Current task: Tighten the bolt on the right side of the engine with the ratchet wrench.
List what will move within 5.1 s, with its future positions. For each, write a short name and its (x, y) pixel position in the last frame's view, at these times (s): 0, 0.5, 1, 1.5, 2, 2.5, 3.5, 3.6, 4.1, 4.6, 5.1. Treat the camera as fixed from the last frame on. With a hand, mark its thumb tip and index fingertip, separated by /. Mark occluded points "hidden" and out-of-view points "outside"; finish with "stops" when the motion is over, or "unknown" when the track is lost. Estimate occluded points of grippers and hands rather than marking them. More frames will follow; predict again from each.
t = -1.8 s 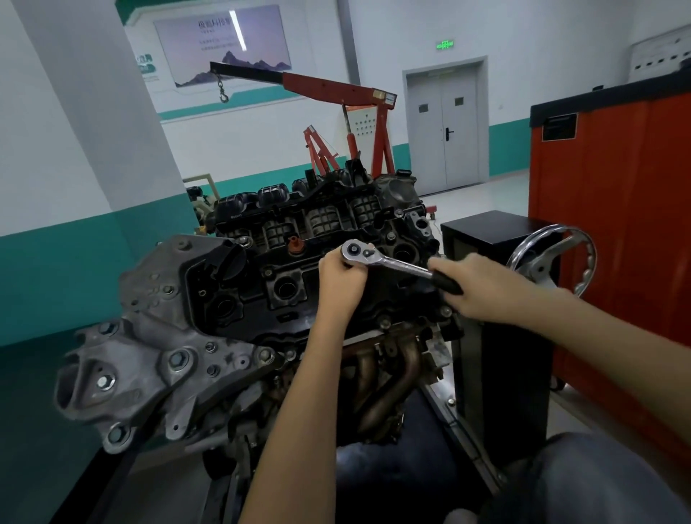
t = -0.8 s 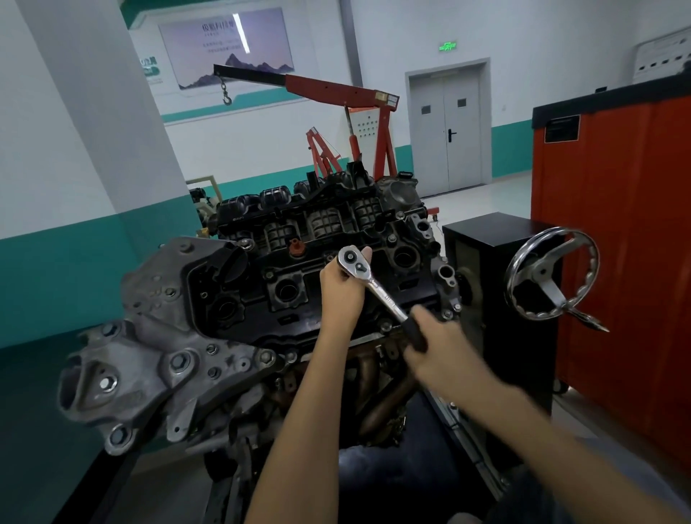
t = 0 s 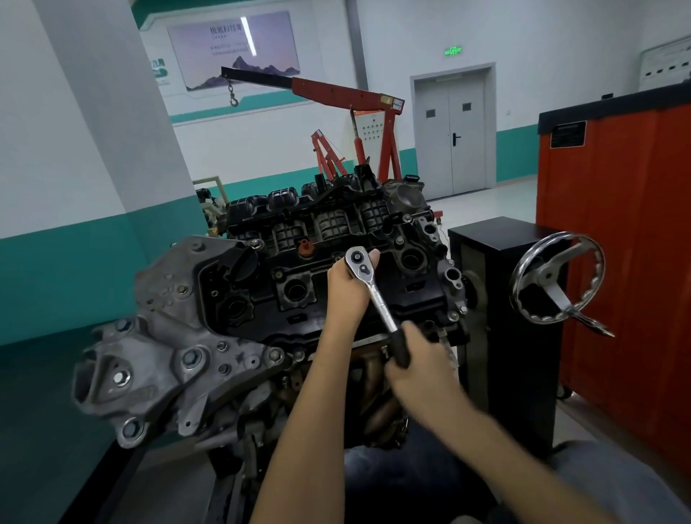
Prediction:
ratchet wrench with extension: (381, 307) (408, 267) (381, 309) (389, 304) (408, 266) (374, 310) (410, 269) (406, 267) (394, 300) (375, 310) (405, 268)
left hand: (378, 253)/(357, 273) (371, 259)/(390, 260) (377, 254)/(363, 272) (375, 252)/(364, 274) (370, 264)/(383, 270) (375, 254)/(362, 271) (370, 263)/(385, 271) (367, 263)/(378, 271) (377, 257)/(367, 275) (374, 251)/(359, 272) (370, 260)/(383, 264)
right hand: (390, 360)/(393, 345) (448, 283)/(441, 277) (387, 363)/(385, 349) (405, 355)/(411, 341) (448, 285)/(440, 276) (373, 365)/(372, 347) (448, 294)/(438, 286) (445, 286)/(439, 277) (414, 351)/(404, 335) (373, 365)/(374, 353) (446, 285)/(438, 278)

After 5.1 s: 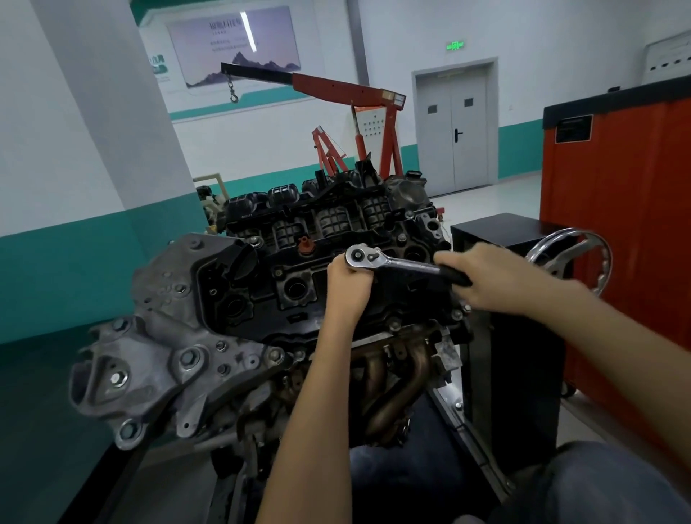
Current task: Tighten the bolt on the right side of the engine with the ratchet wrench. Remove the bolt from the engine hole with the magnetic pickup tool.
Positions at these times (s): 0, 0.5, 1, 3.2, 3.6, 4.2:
ratchet wrench with extension: (408, 266) (385, 306) (380, 310) (228, 348) hidden hidden
left hand: (371, 258)/(385, 262) (379, 254)/(366, 273) (376, 250)/(359, 271) (75, 386)/(34, 425) unknown
right hand: (450, 283)/(442, 276) (394, 362)/(391, 349) (381, 372)/(385, 361) (218, 370)/(203, 432) unknown

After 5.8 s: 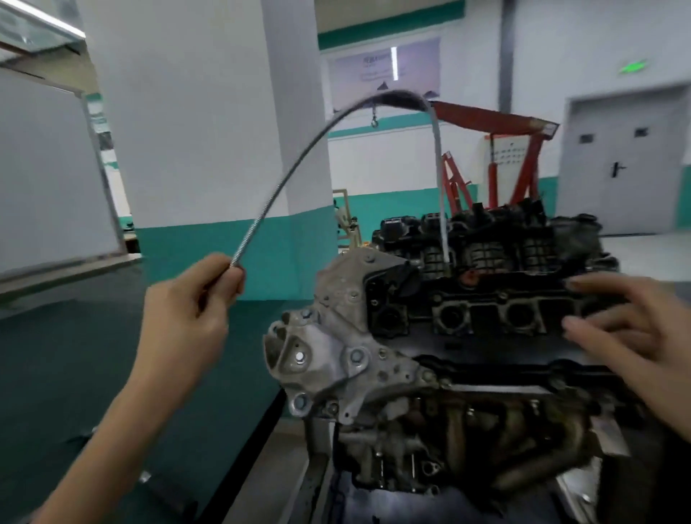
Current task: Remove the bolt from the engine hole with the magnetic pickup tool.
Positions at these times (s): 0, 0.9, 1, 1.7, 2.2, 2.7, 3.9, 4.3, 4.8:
flexible magnetic pickup tool: hidden (509, 305) (506, 307) (497, 326) (476, 337) (481, 327) (489, 348) (502, 346) (512, 331)

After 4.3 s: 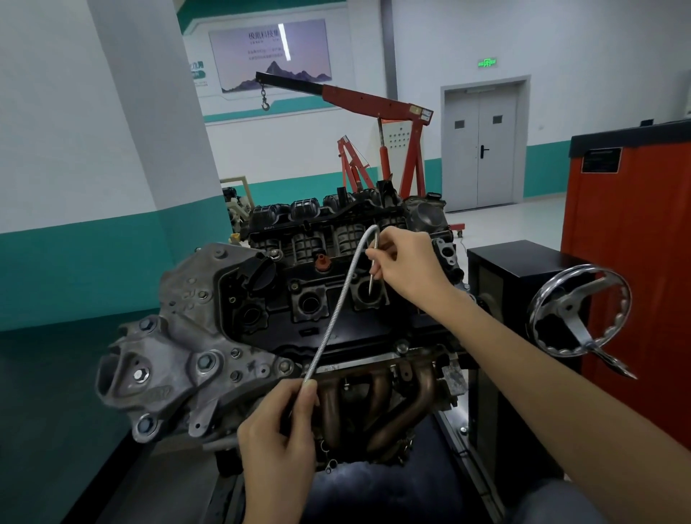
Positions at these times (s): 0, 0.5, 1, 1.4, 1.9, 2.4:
flexible magnetic pickup tool: (329, 327) (331, 313) (296, 226) (243, 188) (128, 192) (254, 230)
spark plug with white insulator: hidden hidden (370, 290) (371, 274) (411, 252) (308, 300)
left hand: (313, 384)/(320, 391) (317, 364)/(320, 392) (288, 257)/(299, 297) (223, 229)/(244, 274) (101, 242)/(128, 261) (256, 258)/(273, 279)
right hand: (371, 247)/(372, 252) (371, 233)/(371, 235) (349, 218)/(346, 212) (367, 287)/(367, 271) (413, 257)/(412, 260) (305, 310)/(294, 303)

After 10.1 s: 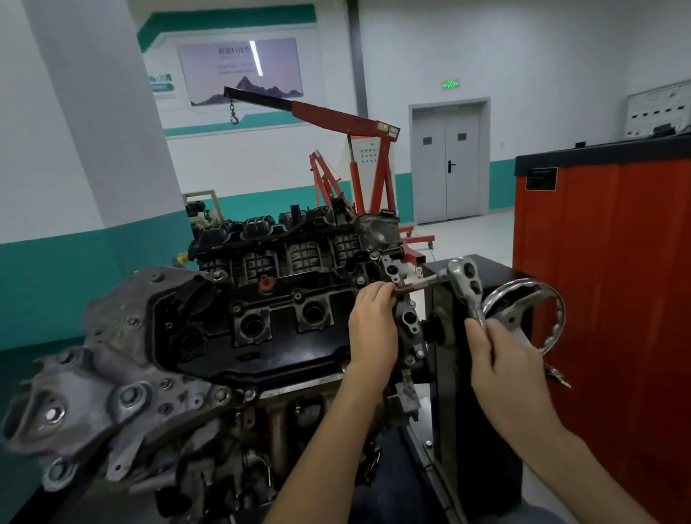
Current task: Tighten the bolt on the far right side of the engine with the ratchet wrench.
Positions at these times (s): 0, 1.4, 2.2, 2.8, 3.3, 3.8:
ratchet wrench with extension: (476, 310) (379, 333) (376, 330) (393, 331) (423, 289) (396, 331)
left hand: (388, 296)/(391, 283) (394, 277)/(390, 298) (393, 278)/(383, 300) (397, 278)/(406, 288) (385, 286)/(395, 295) (396, 282)/(395, 302)
right hand: (468, 323)/(473, 355) (362, 373)/(371, 374) (362, 374)/(370, 367) (381, 370)/(389, 368) (456, 305)/(446, 292) (393, 378)/(397, 367)

